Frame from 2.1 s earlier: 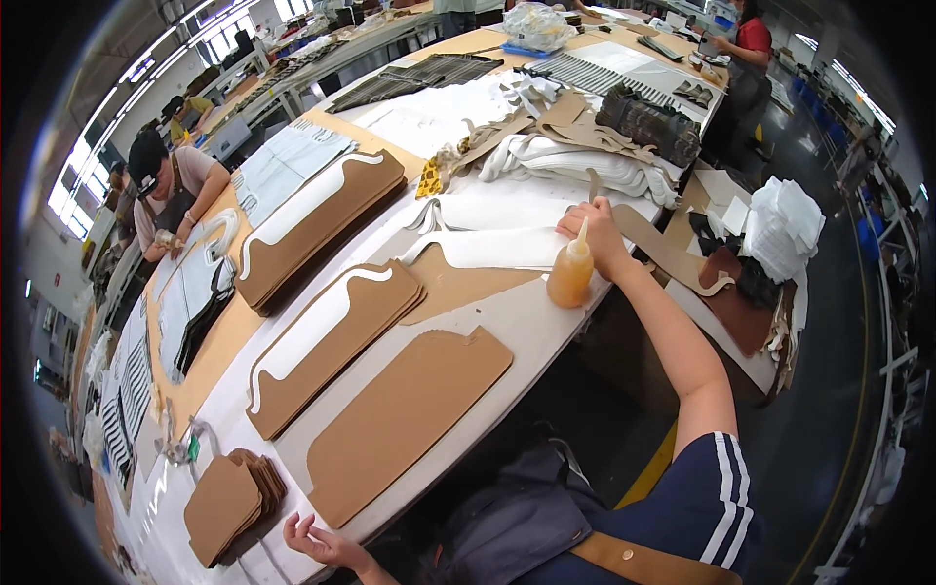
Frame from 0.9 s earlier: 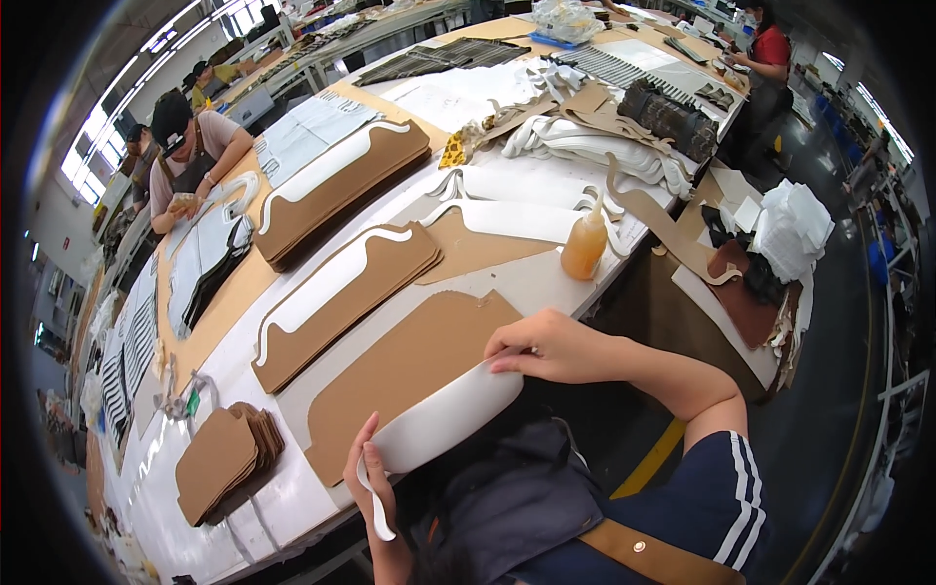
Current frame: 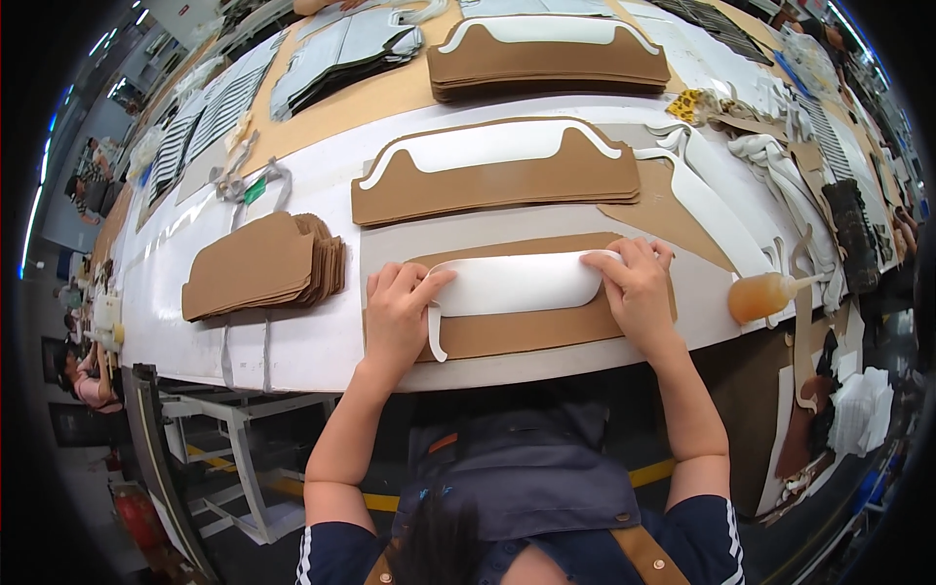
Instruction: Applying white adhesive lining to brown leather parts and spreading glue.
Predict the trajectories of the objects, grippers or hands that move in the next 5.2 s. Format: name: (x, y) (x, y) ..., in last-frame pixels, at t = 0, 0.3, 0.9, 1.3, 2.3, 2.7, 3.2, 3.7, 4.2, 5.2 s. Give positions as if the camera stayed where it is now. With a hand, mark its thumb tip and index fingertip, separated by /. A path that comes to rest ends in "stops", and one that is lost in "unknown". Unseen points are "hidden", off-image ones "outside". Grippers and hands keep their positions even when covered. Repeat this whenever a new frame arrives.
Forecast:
white lining strip: (516, 282) (519, 278) (519, 277) (518, 279) (522, 277) (523, 277) (527, 276) (495, 273) (502, 277) (512, 275)
left hand: (425, 293)/(447, 270) (440, 295)/(460, 270) (444, 294)/(462, 269) (446, 295)/(461, 270) (442, 292)/(462, 270) (440, 291)/(463, 271) (444, 294)/(460, 270) (576, 321)/(587, 267) (610, 301)/(618, 255) (622, 315)/(638, 274)
right hand: (605, 271)/(590, 263) (606, 262)/(588, 249) (612, 264)/(590, 246) (612, 264)/(590, 248) (616, 257)/(605, 245) (618, 254)/(608, 245) (621, 254)/(620, 234) (630, 259)/(641, 231) (650, 275)/(662, 250) (656, 309)/(657, 284)

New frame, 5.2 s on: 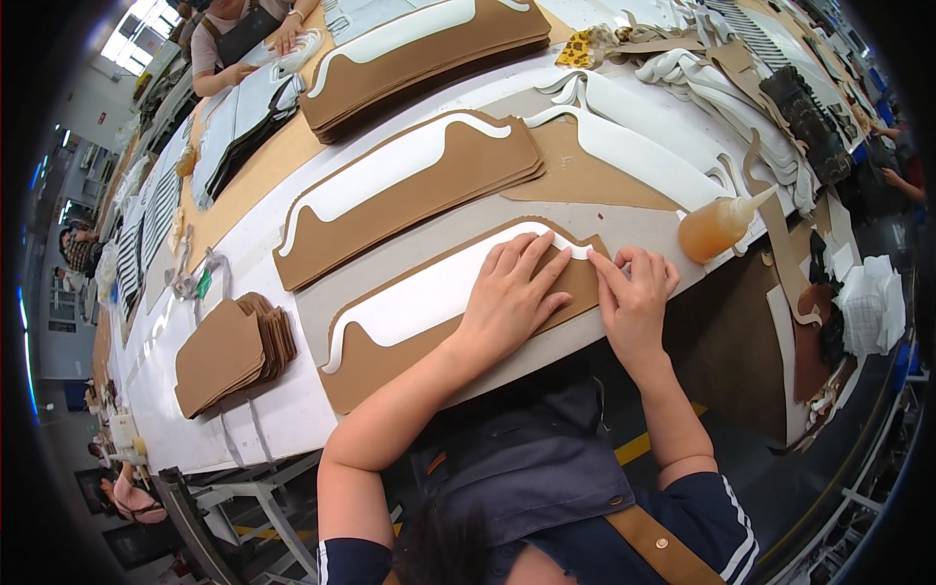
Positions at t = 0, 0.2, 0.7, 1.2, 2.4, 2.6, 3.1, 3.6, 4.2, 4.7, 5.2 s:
left hand: (565, 295)/(569, 249) (566, 295)/(574, 252) (566, 294)/(575, 252) (435, 343)/(438, 311) (345, 352)/(334, 358) (345, 353)/(336, 360) (343, 358)/(337, 365) (353, 387)/(338, 371) (364, 387)/(348, 367) (363, 386)/(346, 367) (362, 373)/(333, 349)
right hand: (603, 277)/(594, 252) (603, 276)/(595, 251) (602, 275)/(595, 249) (611, 274)/(598, 248) (399, 348)/(372, 322) (388, 340)/(363, 319) (381, 346)/(354, 337) (386, 371)/(355, 354) (383, 376)/(352, 354) (383, 376)/(352, 355) (395, 351)/(363, 344)

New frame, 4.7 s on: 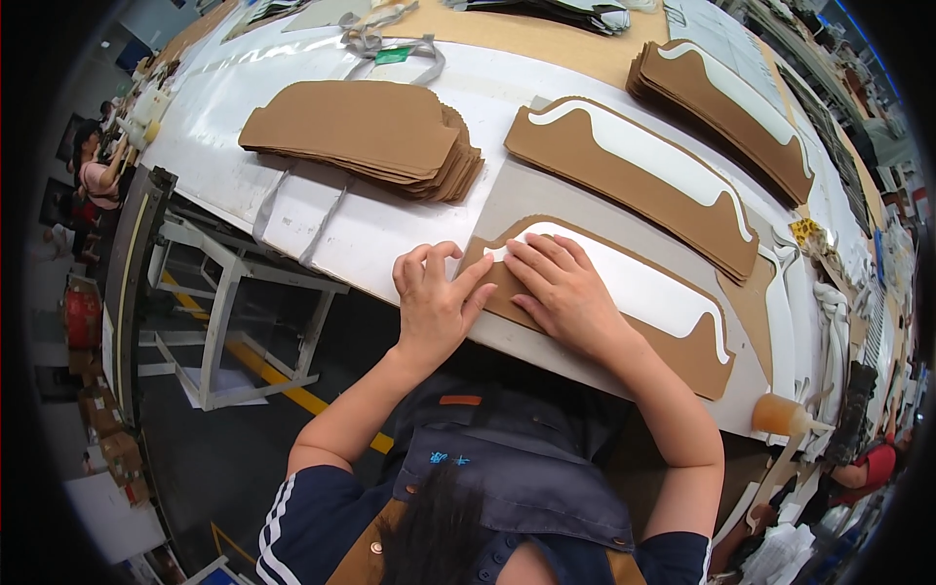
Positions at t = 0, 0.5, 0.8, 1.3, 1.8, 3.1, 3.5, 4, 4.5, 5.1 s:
white lining strip: (627, 285) (635, 288) (618, 286) (625, 285) (624, 282) (618, 282) (618, 283) (624, 280) (646, 161) (651, 156)
brown leather panel: (600, 304) (600, 304) (600, 304) (600, 304) (600, 304) (605, 307) (603, 305) (610, 303) (634, 181) (640, 176)
left hand: (485, 287)/(490, 259) (502, 278)/(504, 236) (565, 287)/(579, 237) unknown
right hand: (516, 298)/(512, 256) (554, 291)/(539, 260) (573, 307)/(593, 251) (667, 323)/(700, 300) (704, 378)/(715, 359) (668, 285)/(676, 280) (665, 282)/(672, 276) (682, 275)/(684, 271) (687, 156)/(688, 155) (683, 151)/(686, 149)

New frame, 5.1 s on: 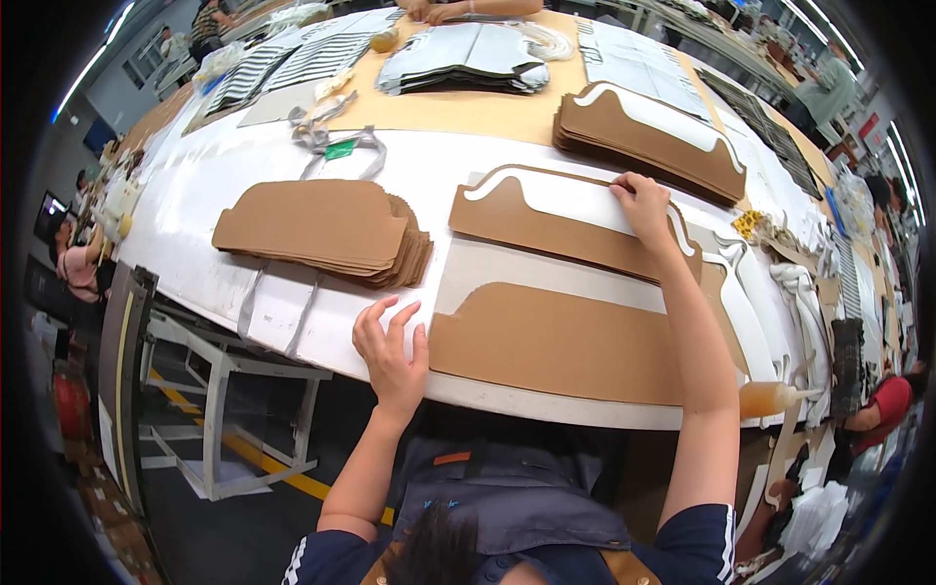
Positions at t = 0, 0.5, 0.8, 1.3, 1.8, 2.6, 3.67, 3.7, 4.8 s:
amber glue squeeze bottle: (768, 398) (768, 398) (765, 392) (767, 390) (760, 420) (744, 413) stops
left hand: (418, 330)/(413, 308) (391, 330)/(399, 313) (412, 324)/(420, 308) (485, 352)/(502, 345) (485, 357)/(507, 354) (472, 358)/(500, 351) (462, 362)/(498, 351) (462, 362)/(499, 352) (471, 358)/(505, 354)
right hand: (611, 187)/(613, 184) (682, 348)/(682, 332) (765, 412)/(744, 380) (773, 407)/(765, 381) (760, 429)/(779, 419) (737, 417)/(761, 411) (738, 425)/(759, 422) (737, 424)/(758, 422) (730, 418)/(759, 415)

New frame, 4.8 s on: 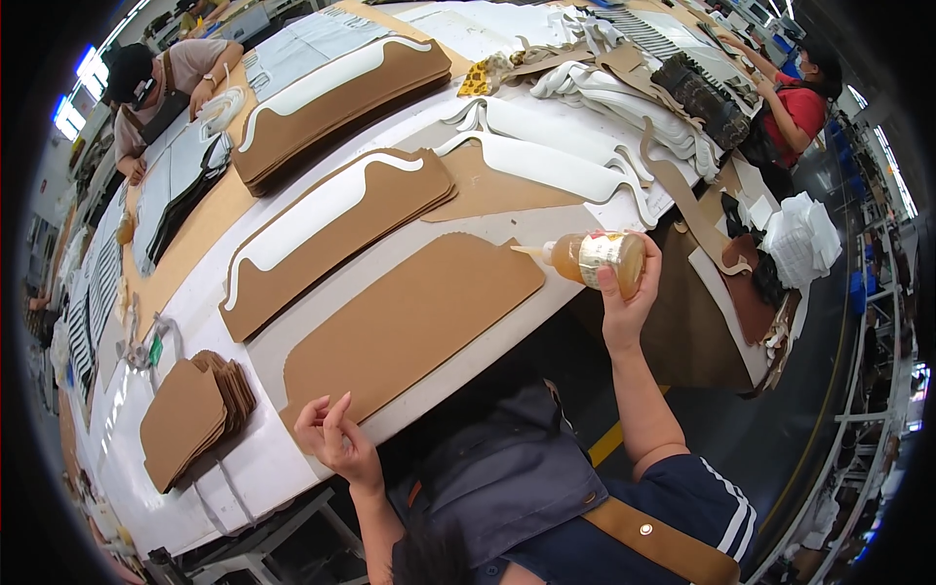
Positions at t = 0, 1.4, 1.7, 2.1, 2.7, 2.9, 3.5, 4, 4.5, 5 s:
amber glue squeeze bottle: (595, 259) (543, 251) (532, 250) (500, 266) (419, 309) (399, 319) (349, 346) (321, 364) (327, 376) (319, 413)
left hand: (335, 418)/(346, 396) (261, 469)/(253, 457) (263, 468)/(258, 454) (265, 465)/(261, 452) (272, 464)/(267, 450) stops
right hand: (596, 265)/(631, 232) (543, 261)/(581, 219) (531, 260)/(568, 217) (499, 280)/(534, 228) (423, 333)/(449, 261) (404, 344)/(426, 270) (360, 369)/(366, 296) (335, 387)/(328, 315) (346, 400)/(333, 321) (344, 440)/(321, 365)

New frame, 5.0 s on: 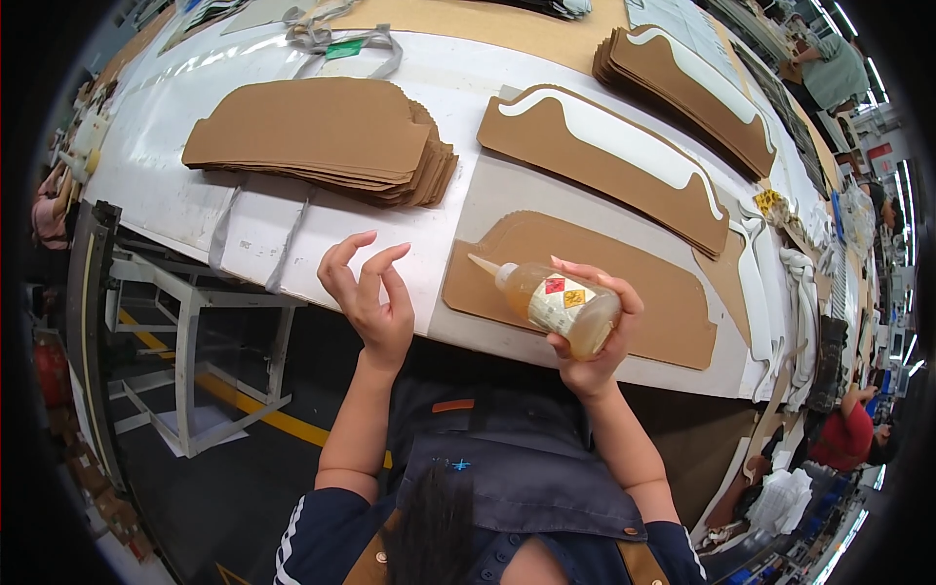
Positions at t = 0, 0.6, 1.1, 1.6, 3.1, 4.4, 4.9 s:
amber glue squeeze bottle: (560, 304) (766, 331) (765, 375) (759, 382) stops
white lining strip: (755, 300) (755, 300) (755, 300) (755, 300) (636, 387) (593, 271) (582, 269)
left hand: (386, 263)/(400, 247) (386, 263)/(402, 247) (370, 254)/(386, 238) (366, 251)/(380, 236) (589, 445)/(624, 356) (547, 237)/(532, 223) unknown
right hand: (535, 341)/(602, 273) (783, 346)/(771, 306) (750, 374)/(742, 353) (773, 414)/(765, 412) (768, 435)/(772, 430) (656, 271)/(670, 276) (656, 271)/(669, 275)

